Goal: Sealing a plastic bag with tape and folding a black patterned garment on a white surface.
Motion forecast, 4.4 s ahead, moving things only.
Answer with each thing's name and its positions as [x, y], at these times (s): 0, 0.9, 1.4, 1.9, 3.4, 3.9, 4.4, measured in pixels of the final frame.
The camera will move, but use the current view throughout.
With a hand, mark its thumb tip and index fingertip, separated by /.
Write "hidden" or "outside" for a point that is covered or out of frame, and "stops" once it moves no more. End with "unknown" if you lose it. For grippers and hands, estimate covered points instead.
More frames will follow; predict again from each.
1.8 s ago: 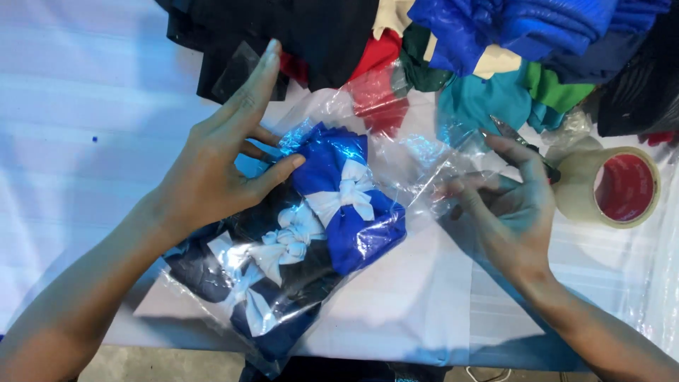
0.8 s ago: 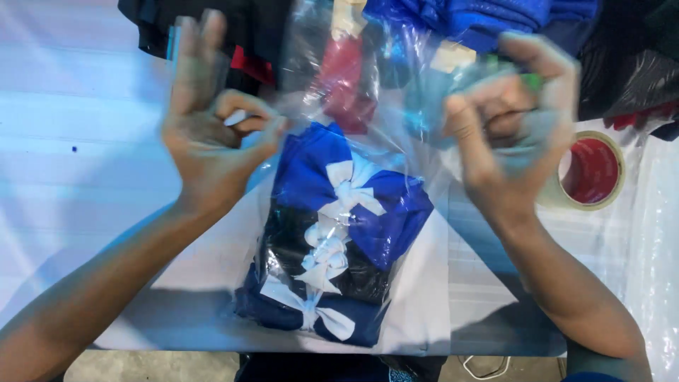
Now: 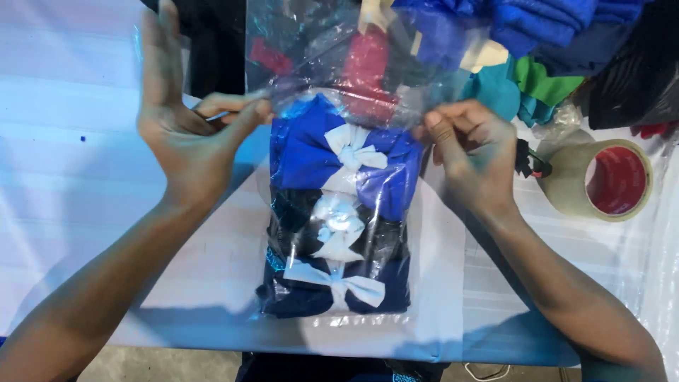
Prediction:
clear plastic bag of fabric bundles: [342, 202] [351, 209] [371, 200] stops
strip of clear tape: [164, 55] [192, 62] [226, 73] [225, 82] [227, 38] [240, 20] [252, 31]
left hand: [269, 101]/[168, 19] [270, 120]/[180, 25] [291, 149]/[235, 51] [297, 155]/[236, 61] [301, 106]/[225, 7] [291, 111]/outside [295, 112]/[276, 11]
right hand: [427, 115]/[424, 124] [434, 135]/[429, 124] [449, 107]/[457, 100] [451, 105]/[468, 89] [457, 116]/[481, 137] [446, 142]/[441, 121] [462, 127]/[453, 134]

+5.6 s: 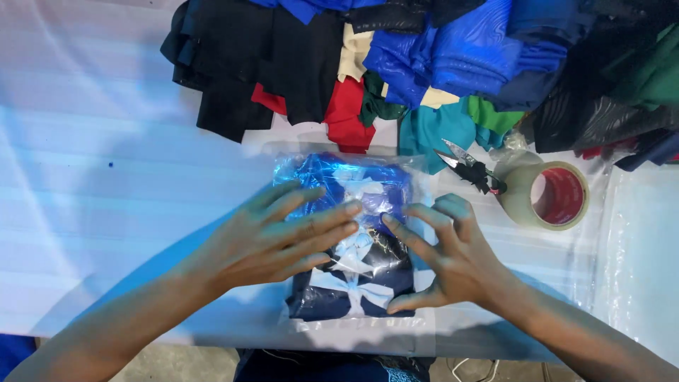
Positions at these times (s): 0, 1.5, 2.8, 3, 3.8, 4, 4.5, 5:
clear plastic bag of fabric bundles: [352, 236] [348, 182] stops
strip of clear tape: hidden [370, 194] [390, 170] [401, 170] [352, 176] [353, 184] [345, 193] [345, 184]
left hand: [330, 262]/[357, 226] [353, 218]/[379, 205] [357, 249]/[336, 210] [355, 249]/[334, 209] [363, 259]/[337, 229] [362, 256]/[341, 233] [367, 255]/[333, 241] [364, 254]/[346, 224]
right hand: [386, 316]/[388, 223] [375, 209]/[367, 200] [375, 162]/[389, 161] [382, 158]/[397, 158] [353, 182]/[360, 175] [356, 189]/[365, 182] [341, 199]/[350, 181] [343, 186]/[352, 177]

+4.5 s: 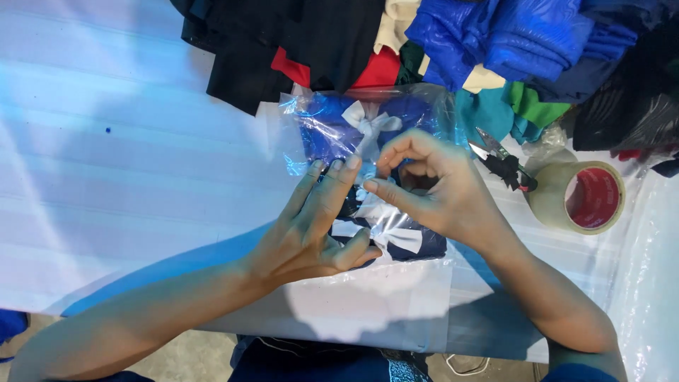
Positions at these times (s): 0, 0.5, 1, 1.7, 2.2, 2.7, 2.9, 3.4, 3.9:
clear plastic bag of fabric bundles: [371, 177] [372, 173] [370, 174] [370, 174] [372, 173] [369, 176] [361, 184] [363, 194] [370, 203]
left hand: [388, 250]/[357, 235] [385, 249]/[370, 216] [382, 253]/[386, 197] [381, 256]/[381, 203] [381, 259]/[383, 201] [361, 255]/[360, 182] [350, 237]/[351, 151] [313, 207]/[319, 191] [369, 312]/[379, 197]
right hand: [369, 190]/[380, 170] [374, 175]/[384, 165] [370, 182]/[392, 155] [394, 131]/[417, 121] [405, 212]/[401, 153] [381, 220]/[392, 146] [340, 244]/[355, 149] [506, 198]/[490, 217] [412, 194]/[412, 206]

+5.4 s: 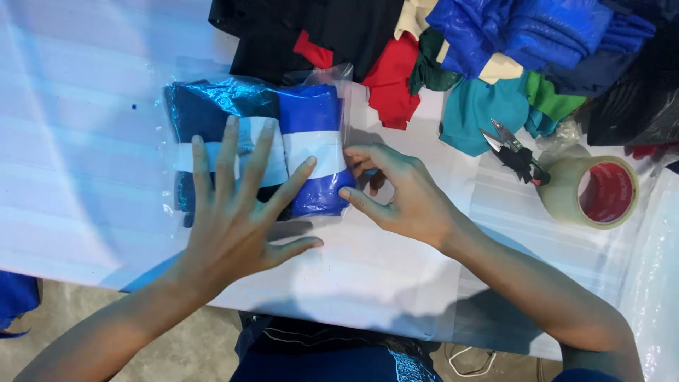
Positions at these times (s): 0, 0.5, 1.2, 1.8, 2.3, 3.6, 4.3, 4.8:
clear plastic bag of fabric bundles: [258, 149] [221, 144] [102, 65] [79, 35] [111, 13] outside stops
left hand: [326, 244]/[314, 161] [280, 221]/[274, 158] [171, 127]/[119, 61] [182, 74]/outside [209, 48]/outside [186, 35]/[167, 54] [223, 83]/[182, 107] [220, 77]/[179, 109]
right hand: [343, 196]/[343, 151] [313, 187]/[314, 135] [320, 178]/[318, 149] [321, 178]/[320, 151] [324, 176]/[323, 151] [323, 173]/[323, 157] stops

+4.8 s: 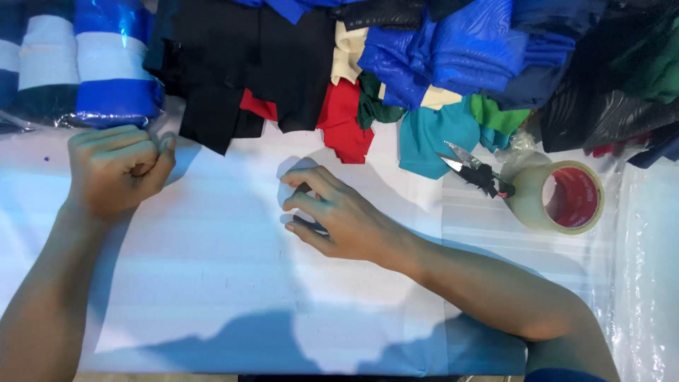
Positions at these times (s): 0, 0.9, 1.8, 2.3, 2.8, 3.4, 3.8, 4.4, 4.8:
black patterned garment: hidden hidden [327, 218] [327, 226] [327, 240] [336, 238] [330, 236] [318, 239] [319, 242]
white fabric ribbon: hidden hidden [317, 207] [320, 217] [317, 230] [324, 227] [322, 237] [308, 243] [309, 246]
left hand: [176, 142]/[137, 179] [180, 150]/[148, 180] [315, 218]/[306, 190] [304, 221]/[307, 219] [316, 245]/[326, 230] [325, 245]/[309, 237] [288, 272]/[319, 250] [307, 242]/[313, 241] [307, 245]/[318, 243]
right hand: [287, 224]/[286, 211] [442, 13]/outside [334, 214]/[329, 192] [337, 219]/[329, 214] [327, 235]/[320, 232] [355, 222]/[350, 224] [352, 231]/[344, 231] [333, 239]/[329, 238] [326, 238]/[317, 234]

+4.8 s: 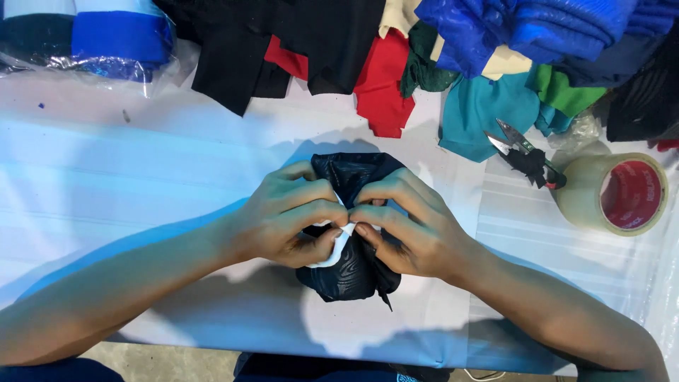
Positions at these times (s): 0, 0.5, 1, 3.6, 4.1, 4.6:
black patterned garment: [352, 226] [351, 228] [359, 227] [378, 151] [377, 148] [376, 145]
white fabric ribbon: [341, 230] [343, 230] [368, 225] hidden [556, 128] [556, 128]
left hand: [339, 229]/[350, 227] [336, 235]/[351, 234] [341, 243]/[363, 231] [353, 220]/[338, 191] [336, 204]/[333, 164] [341, 217]/[333, 193]
right hand: [360, 222]/[350, 216] [364, 224]/[353, 219] [407, 198]/[402, 199] unknown

